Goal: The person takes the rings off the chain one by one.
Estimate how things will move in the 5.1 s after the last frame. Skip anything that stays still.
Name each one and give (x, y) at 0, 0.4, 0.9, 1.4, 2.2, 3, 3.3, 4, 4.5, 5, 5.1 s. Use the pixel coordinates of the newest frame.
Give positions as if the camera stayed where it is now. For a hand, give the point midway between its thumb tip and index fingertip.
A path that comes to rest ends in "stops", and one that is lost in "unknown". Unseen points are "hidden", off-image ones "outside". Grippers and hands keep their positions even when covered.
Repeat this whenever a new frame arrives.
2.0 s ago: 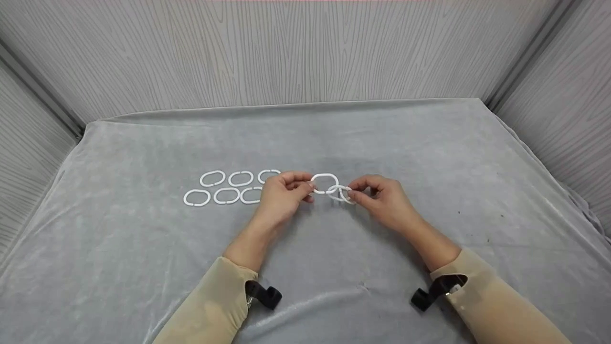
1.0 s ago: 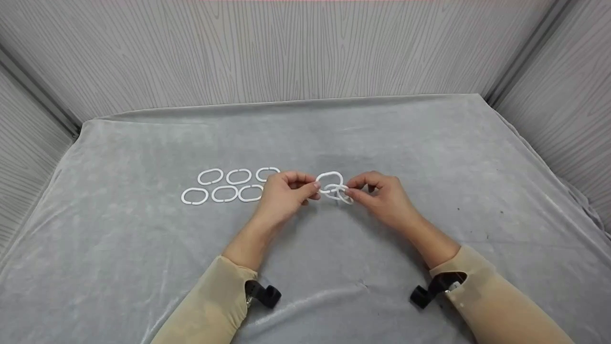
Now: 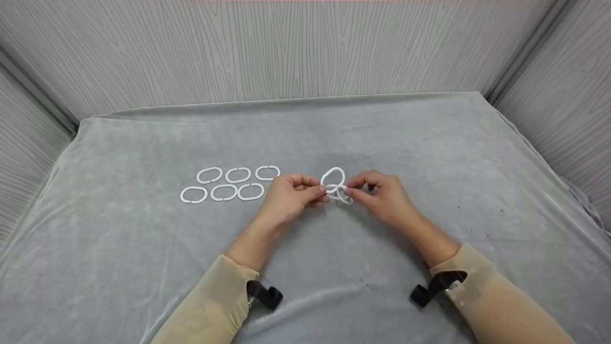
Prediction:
white plastic C-ring: (332, 180) (334, 181) (334, 180) (334, 180) (335, 181) (336, 181) (336, 181) (332, 175) (320, 164) (303, 164) (298, 167)
left hand: (321, 184) (323, 186) (322, 186) (323, 186) (324, 187) (325, 187) (325, 186) (320, 180) (307, 169) (289, 164) (284, 165)

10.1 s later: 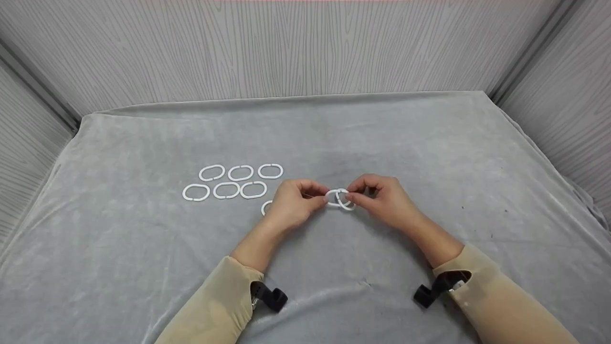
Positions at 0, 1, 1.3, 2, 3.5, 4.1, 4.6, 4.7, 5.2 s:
white plastic C-ring: (337, 197) (334, 194) (334, 195) (333, 194) (330, 187) (330, 188) (333, 197) (333, 198) (335, 203)
left hand: (324, 192) (320, 190) (319, 190) (318, 190) (314, 182) (316, 184) (321, 188) (321, 189) (324, 192)

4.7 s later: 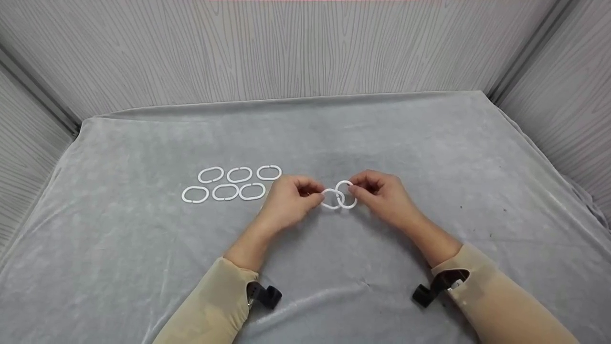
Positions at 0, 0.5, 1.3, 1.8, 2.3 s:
white plastic C-ring: (331, 199) (333, 203) (332, 204) (329, 205) (321, 206)

